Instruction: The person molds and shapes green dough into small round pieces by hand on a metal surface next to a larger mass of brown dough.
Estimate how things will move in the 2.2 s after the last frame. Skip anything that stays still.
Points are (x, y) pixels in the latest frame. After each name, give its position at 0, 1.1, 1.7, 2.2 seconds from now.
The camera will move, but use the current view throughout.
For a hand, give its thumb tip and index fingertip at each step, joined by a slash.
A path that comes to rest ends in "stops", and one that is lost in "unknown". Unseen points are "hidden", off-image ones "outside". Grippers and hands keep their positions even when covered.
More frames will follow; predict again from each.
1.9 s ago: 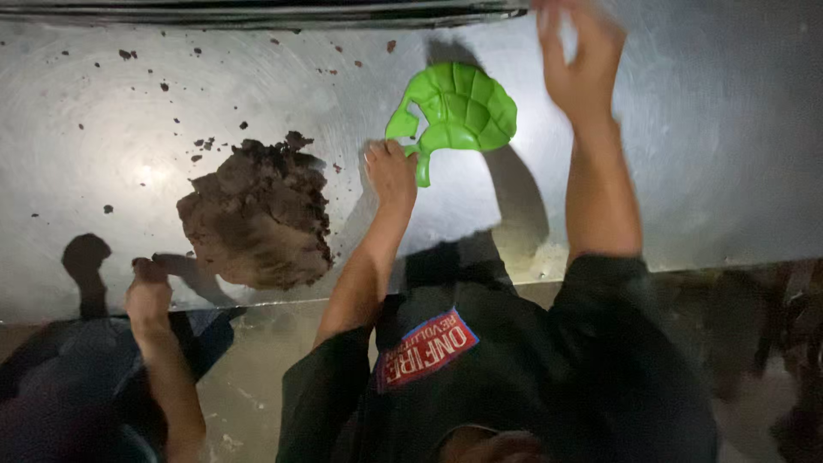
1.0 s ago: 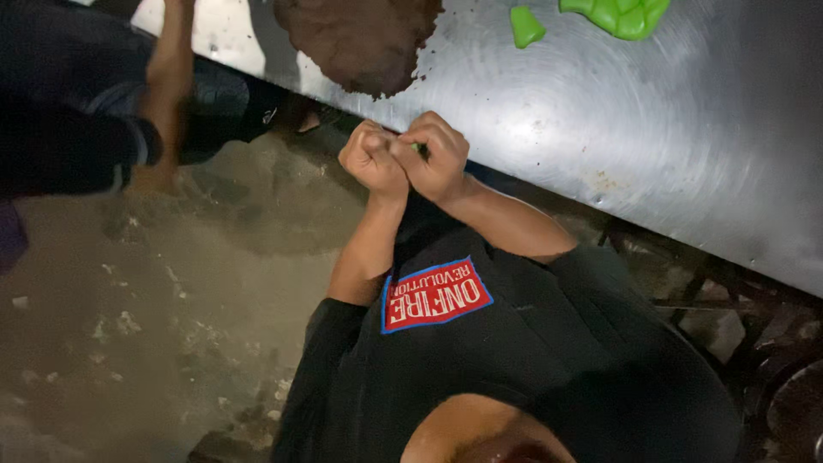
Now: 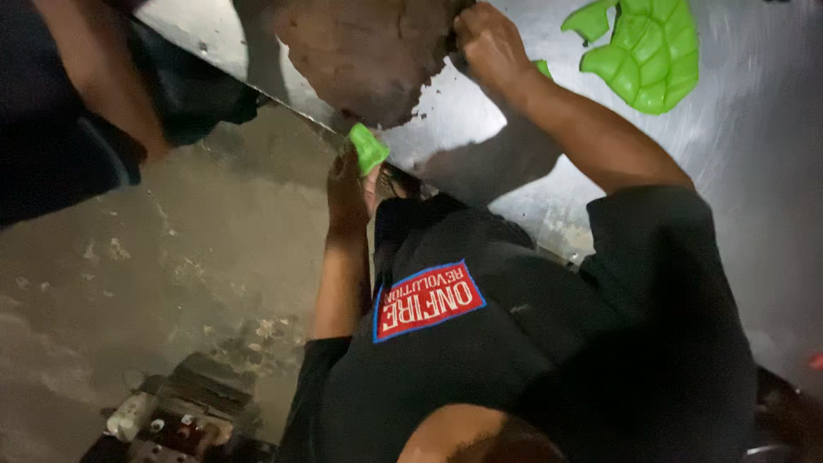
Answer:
small green dough piece: (368, 148) (400, 101) (416, 137) (415, 180)
pinch of brown dough: (458, 39) (403, 110) hidden hidden
left hand: (355, 150)/(365, 136) (395, 124)/(378, 88) (418, 171)/(380, 123) (396, 180)/(398, 163)
right hand: (474, 44)/(462, 23) (428, 124)/(429, 113) (418, 145)/(430, 136) (423, 212)/(429, 180)

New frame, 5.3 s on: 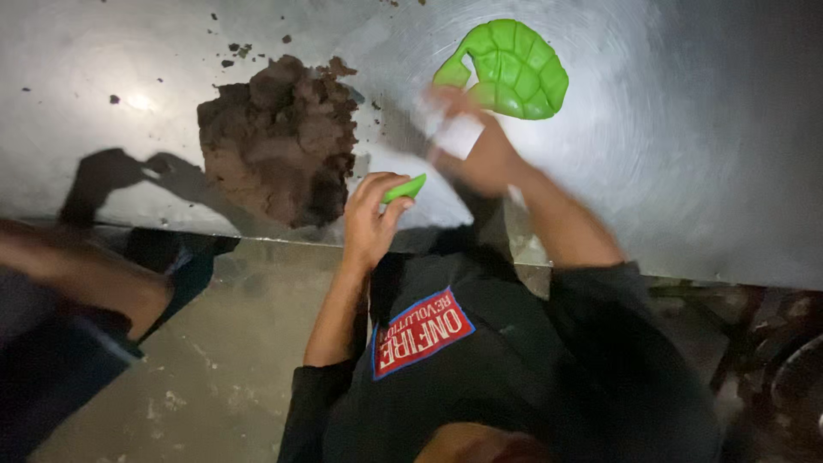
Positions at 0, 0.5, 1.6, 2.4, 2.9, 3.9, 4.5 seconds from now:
small green dough piece: (405, 189) (351, 232) (325, 205) (365, 206) (345, 234) (379, 303) (388, 229)
left hand: (404, 195)/(397, 178) (325, 211)/(343, 217) (307, 214)/(326, 196) (368, 202)/(372, 181) (351, 234)/(350, 202) (353, 277)/(362, 269) (369, 179)/(408, 183)
right hand: (443, 132)/(439, 113) (349, 219)/(361, 215) unknown

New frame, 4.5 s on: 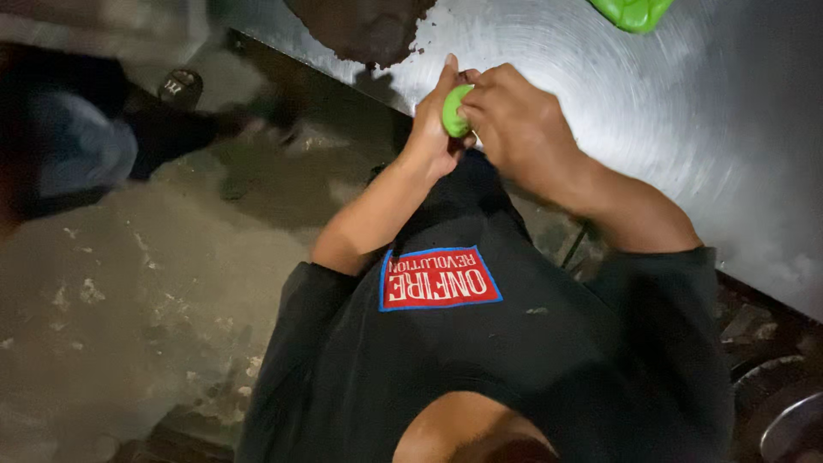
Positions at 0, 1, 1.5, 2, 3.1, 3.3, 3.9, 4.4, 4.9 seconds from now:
small green dough piece: (457, 111) (489, 107) (521, 88) hidden hidden hidden hidden hidden hidden
small green dough piece: hidden hidden (529, 7) (436, 120) (388, 78) (359, 120) (350, 111) (378, 87) (368, 87)
pinch of brown dough: hidden hidden hidden hidden hidden hidden (413, 21) (388, 91) (364, 96)
left hand: (447, 57)/(482, 80) (417, 77)/(416, 63) (510, 21)/outside (428, 130)/(431, 118) (359, 91)/(385, 85) (359, 115)/(369, 108) (317, 106)/(354, 93) (377, 86)/(392, 72) (331, 92)/(376, 67)
right hand: (460, 123)/(463, 100) (455, 49)/(460, 43) (534, 98)/(528, 85) unknown

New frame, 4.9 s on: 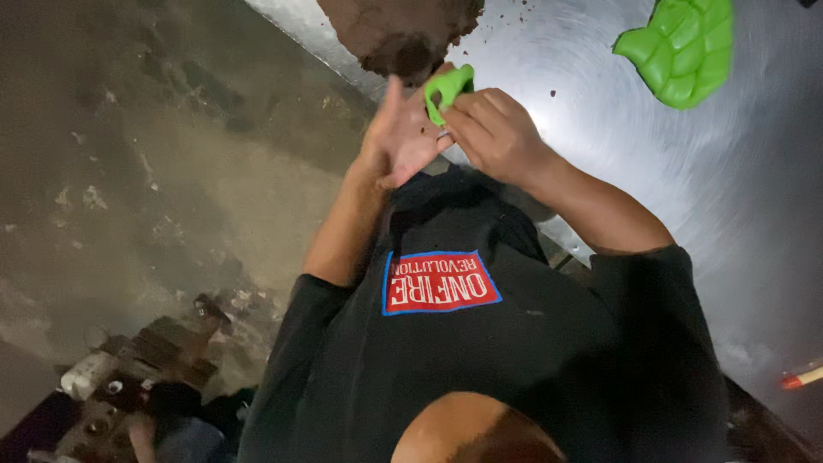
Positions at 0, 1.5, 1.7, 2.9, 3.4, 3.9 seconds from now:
small green dough piece: (447, 93) (462, 146) (475, 152) (539, 100) (609, 21) hidden
left hand: (404, 89)/(455, 68) (421, 76)/(468, 100) (440, 69)/(485, 104) (446, 97)/(454, 88) (492, 74)/(494, 65) (625, 71)/(608, 68)
right hand: (446, 132)/(444, 114) (463, 177)/(477, 156) (481, 176)/(498, 146) (523, 44)/(528, 38) (610, 40)/(614, 19) outside

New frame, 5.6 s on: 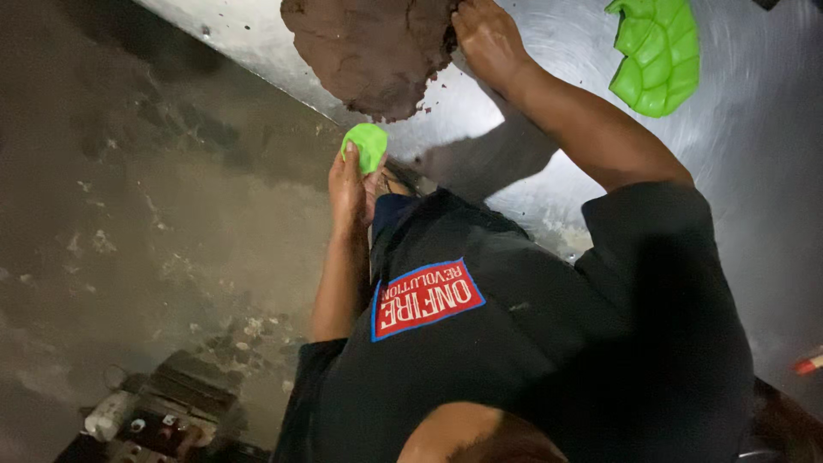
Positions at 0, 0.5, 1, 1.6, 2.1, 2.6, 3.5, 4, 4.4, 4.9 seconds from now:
small green dough piece: (364, 147) (386, 123) (401, 129) (404, 151) (403, 157) (415, 240) (426, 177) (482, 135) (487, 121) (493, 103)
pinch of brown dough: (451, 35) (422, 112) (407, 128) hidden hidden hidden hidden hidden hidden hidden
left hand: (348, 147)/(362, 137) (356, 122)/(387, 108) (386, 128)/(401, 109) (402, 164)/(411, 130) (401, 247)/(375, 158) (394, 214)/(403, 206) (418, 104)/(468, 137) (412, 139)/(426, 142) (394, 152)/(402, 137) (369, 156)/(376, 142)
right hand: (473, 33)/(459, 14) (438, 111)/(431, 99) (437, 113)/(436, 91) (412, 190)/(415, 172) (413, 183)/(417, 173) (416, 255)/(419, 233) (427, 202)/(424, 187) (488, 118)/(489, 114) unknown

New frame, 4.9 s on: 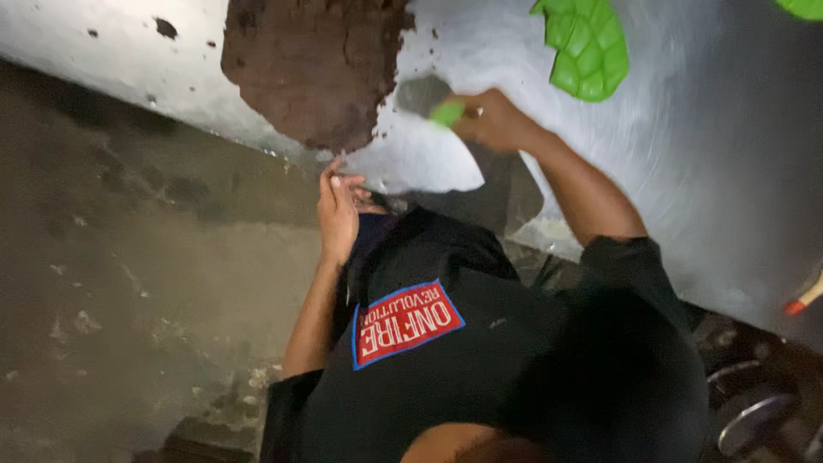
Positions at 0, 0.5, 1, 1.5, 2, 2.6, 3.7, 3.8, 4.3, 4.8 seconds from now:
small green dough piece: hidden hidden (532, 16) (384, 2) (313, 183) (324, 111) (310, 117) (317, 112) (327, 114) (339, 146)
left hand: (337, 178)/(343, 164) (409, 148)/(409, 136) outside (391, 2)/outside (281, 177)/(302, 171) (286, 121)/(318, 107) (271, 119)/(312, 99) (290, 116)/(327, 100) (312, 118)/(327, 100) (329, 147)/(333, 121)
right hand: (455, 126)/(445, 115) outside (549, 146)/(545, 139) (533, 122)/(537, 98) (322, 200)/(326, 182) (331, 174)/(321, 155) (345, 118)/(342, 105) (327, 122)/(326, 110) (348, 96)/(349, 97) (350, 168)/(348, 135)

